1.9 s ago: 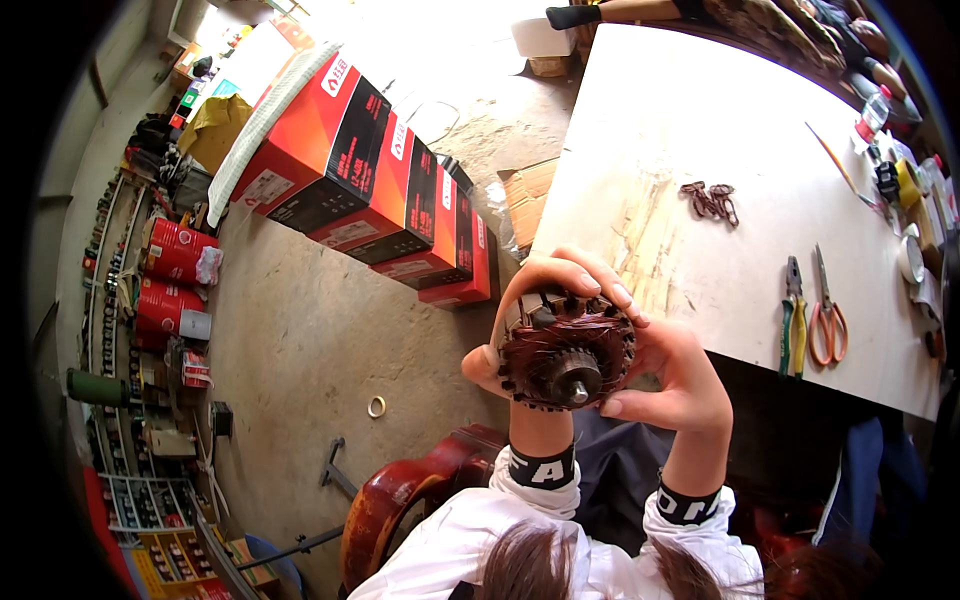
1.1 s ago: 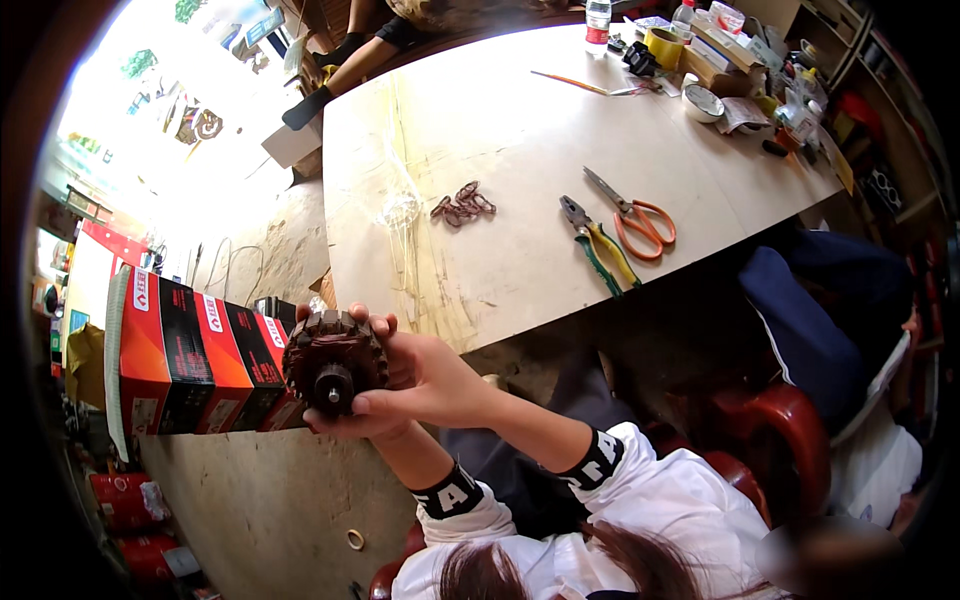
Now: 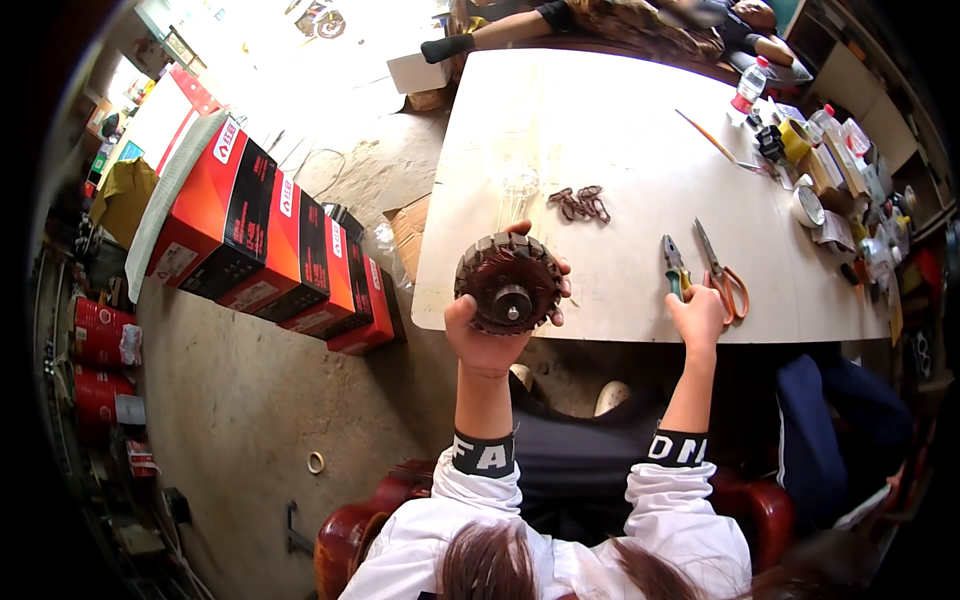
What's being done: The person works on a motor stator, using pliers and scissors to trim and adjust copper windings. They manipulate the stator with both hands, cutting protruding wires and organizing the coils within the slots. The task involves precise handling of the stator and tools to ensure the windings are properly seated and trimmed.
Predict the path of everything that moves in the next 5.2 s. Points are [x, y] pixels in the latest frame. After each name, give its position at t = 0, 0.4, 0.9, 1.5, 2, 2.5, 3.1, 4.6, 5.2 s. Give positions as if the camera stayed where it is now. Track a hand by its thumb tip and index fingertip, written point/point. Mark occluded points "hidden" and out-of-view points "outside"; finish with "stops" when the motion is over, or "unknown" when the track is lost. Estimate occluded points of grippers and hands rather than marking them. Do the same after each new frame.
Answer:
round motor stator with copper windings: [509, 283] [481, 330] [302, 508] [304, 512] [309, 518] [312, 517] [313, 514] [328, 518] [342, 516]
pliers with green and yellow handles: [678, 273] [648, 236] [359, 469] [354, 500] [359, 499] [361, 497] [360, 496] [394, 377] [542, 288]
left hand: [452, 299]/[525, 221] [436, 353]/[501, 264] [301, 529]/[292, 464] [316, 531]/[295, 480] [325, 540]/[299, 486] [328, 539]/[305, 487] [326, 535]/[307, 486] [299, 524]/[336, 480] [304, 508]/[356, 484]
right hand: [672, 298]/[683, 303] [629, 256]/[619, 265] [389, 493]/[396, 490] [391, 520]/[387, 506] [401, 514]/[394, 501] [403, 506]/[396, 496] [404, 501]/[393, 489] [421, 383]/[439, 363] [558, 295]/[580, 289]

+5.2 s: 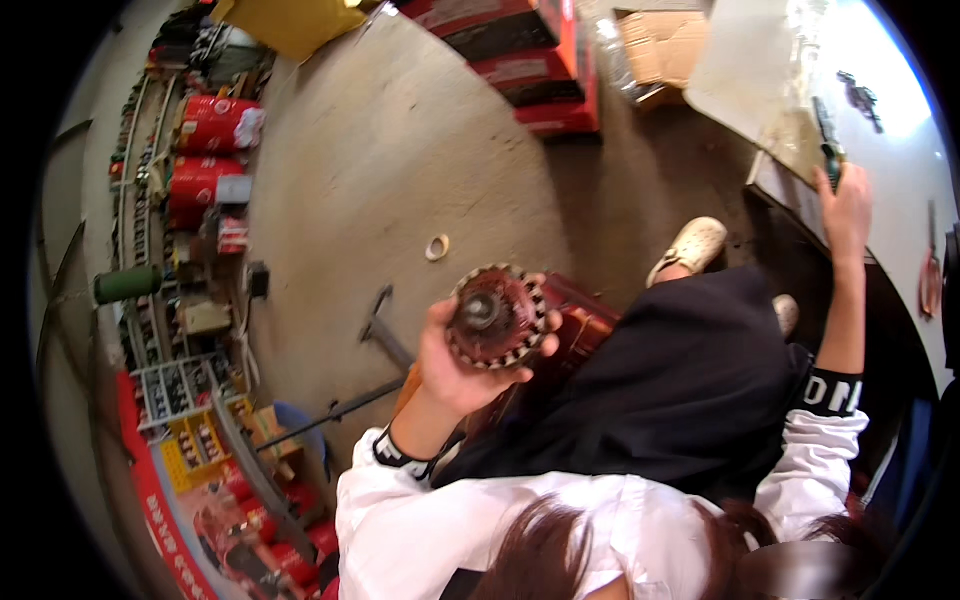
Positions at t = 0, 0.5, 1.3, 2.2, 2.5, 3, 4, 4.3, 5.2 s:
round motor stator with copper windings: [497, 316] [493, 310] [497, 299] [487, 303] [487, 306] [484, 303] [478, 306] [486, 302] [483, 323]
orange-handled scissors: [931, 270] [931, 270] [938, 246] [617, 334] [611, 335] [610, 339] [609, 338] [626, 290] [606, 328]
left hand: [444, 290]/[534, 276] [452, 292]/[521, 270] [454, 285]/[525, 263] [444, 302]/[506, 259] [447, 309]/[508, 259] [438, 302]/[509, 257] [446, 311]/[517, 266] [445, 294]/[524, 266] [441, 308]/[525, 295]
right hand: [820, 168]/[839, 176] [810, 160]/[834, 163] [928, 254]/[928, 241] [696, 286]/[644, 385] [691, 286]/[638, 389] [690, 289]/[637, 393] [686, 285]/[630, 385] [663, 324]/[628, 343] [615, 396]/[626, 328]

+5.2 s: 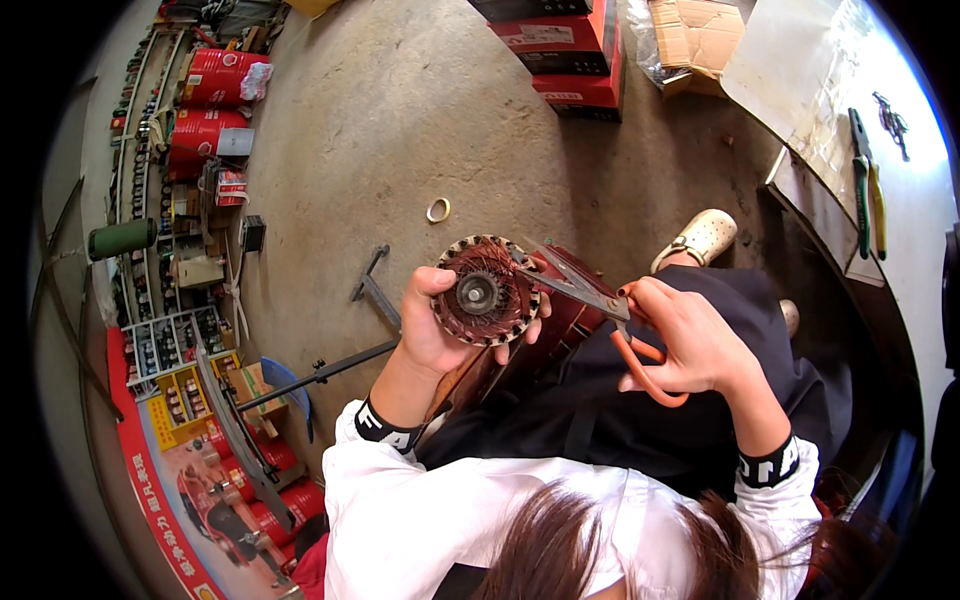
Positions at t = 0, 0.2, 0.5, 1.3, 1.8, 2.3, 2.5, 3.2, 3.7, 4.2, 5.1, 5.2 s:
round motor stator with copper windings: [485, 289] [492, 296] [498, 305] [506, 306] [507, 306] [521, 318] [524, 321] [527, 328] [522, 317] [532, 325] [529, 335] [529, 335]
orange-handled scissors: [615, 309] [608, 312] [602, 315] [601, 319] [600, 313] [598, 319] [598, 323] [595, 332] [597, 315] [596, 327] [590, 339] [590, 339]
left hand: [440, 270]/[533, 263] [448, 279]/[539, 270] [454, 296]/[540, 282] [467, 295]/[544, 287] [469, 295]/[548, 286] [493, 324]/[546, 284] [502, 330]/[551, 289] [504, 340]/[557, 302] [484, 313]/[555, 291] [512, 341]/[559, 296] [514, 351]/[556, 313] [514, 350]/[556, 314]
right hand: [616, 383]/[635, 311] [606, 379]/[628, 309] [597, 378]/[622, 311] [597, 354]/[624, 309] [594, 358]/[621, 304] [586, 365]/[618, 307] [586, 370]/[619, 312] [589, 369]/[607, 323] [588, 357]/[619, 301] [577, 375]/[614, 304] [584, 369]/[606, 316] [584, 370]/[606, 315]

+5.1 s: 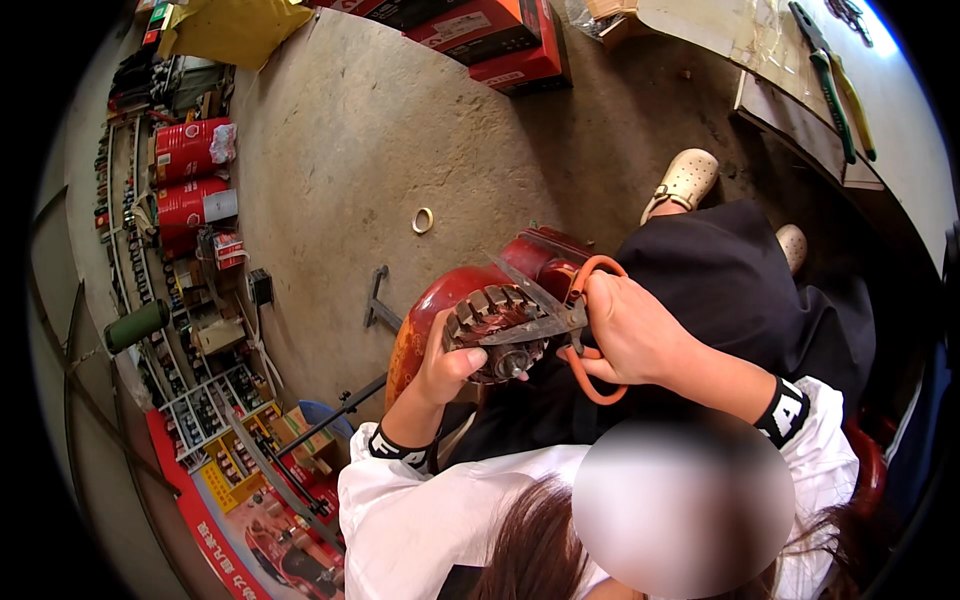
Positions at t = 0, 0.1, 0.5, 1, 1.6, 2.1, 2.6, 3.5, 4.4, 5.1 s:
round motor stator with copper windings: [497, 333] [496, 333] [500, 329] [455, 293] [441, 291] [445, 290] [451, 292] [440, 288] [442, 298] [455, 286]
orange-handled scissors: [570, 319] [570, 319] [567, 310] [569, 309] [571, 313] [571, 318] [580, 313] [574, 296] [578, 308] [572, 294]
left hand: [479, 354]/[523, 304] [479, 353]/[524, 304] [476, 354]/[523, 294] [471, 346]/[462, 224] [469, 325]/[418, 228] [471, 321]/[417, 233] [471, 316]/[421, 240] [466, 321]/[422, 226] [405, 316]/[466, 240] [405, 275]/[471, 230]
right hand: [571, 351]/[580, 292] [571, 352]/[580, 292] [563, 348]/[577, 292] [570, 347]/[587, 287] [571, 346]/[591, 307] [572, 352]/[597, 321] [584, 345]/[608, 308] [581, 326]/[608, 300] [586, 337]/[609, 286] [575, 326]/[601, 288]

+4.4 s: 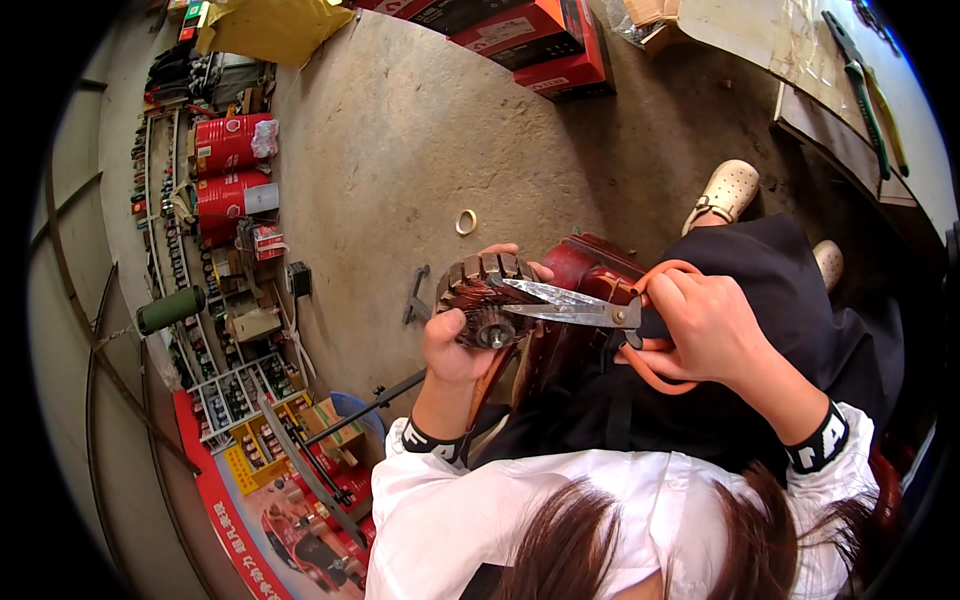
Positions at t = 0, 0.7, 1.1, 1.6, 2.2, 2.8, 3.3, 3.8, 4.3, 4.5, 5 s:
round motor stator with copper windings: [487, 300] [500, 289] [502, 287] [496, 287] [483, 288] [492, 291] [497, 279] [498, 257] [490, 252] [489, 253] [474, 257]
orange-handled scissors: [619, 316] [614, 302] [613, 300] [636, 322] [608, 337] [620, 336] [607, 307] [596, 280] [578, 262] [585, 256] [583, 266]
left hand: [450, 316]/[513, 244] [451, 275]/[517, 234] [453, 270]/[513, 233] [444, 254]/[526, 235] [430, 258]/[507, 233] [436, 261]/[519, 239] [449, 250]/[508, 231] [457, 235]/[508, 219] [450, 231]/[498, 215] [445, 236]/[500, 213] [422, 245]/[486, 203]
right hand: [626, 346]/[651, 296] [615, 334]/[643, 297] [611, 332]/[641, 296] [640, 368]/[696, 345] [615, 386]/[677, 374] [624, 383]/[686, 369] [614, 340]/[655, 337] [590, 309]/[636, 305] [564, 286]/[613, 280] [577, 287]/[628, 271] [583, 303]/[627, 271]

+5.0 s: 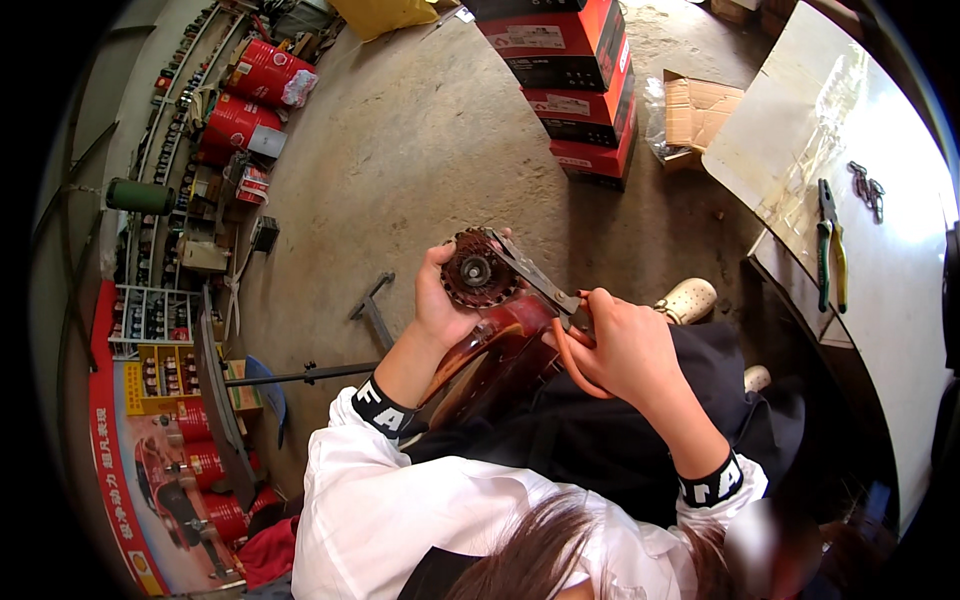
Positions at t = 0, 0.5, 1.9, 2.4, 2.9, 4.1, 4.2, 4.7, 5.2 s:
round motor stator with copper windings: [480, 268] [471, 270] [456, 288] [465, 272] [471, 271] [525, 313] [528, 317] stops
orange-handled scissors: [566, 304] [563, 316] [571, 330] [562, 316] [566, 310] [587, 278] [587, 283] stops
left hand: [446, 241]/[504, 232] [432, 246]/[502, 232] [442, 322]/[483, 247] [438, 263]/[489, 236] [444, 255]/[489, 236] [487, 273]/[544, 275] [493, 279]/[549, 280] [490, 282]/[553, 285] [498, 296]/[560, 290]
right hand: [557, 331]/[596, 320] [559, 345]/[603, 334] [568, 346]/[597, 318] [552, 342]/[583, 312] [557, 335]/[589, 306] [556, 315]/[583, 326] [553, 320]/[582, 327] [552, 328]/[588, 331] [552, 330]/[579, 332]

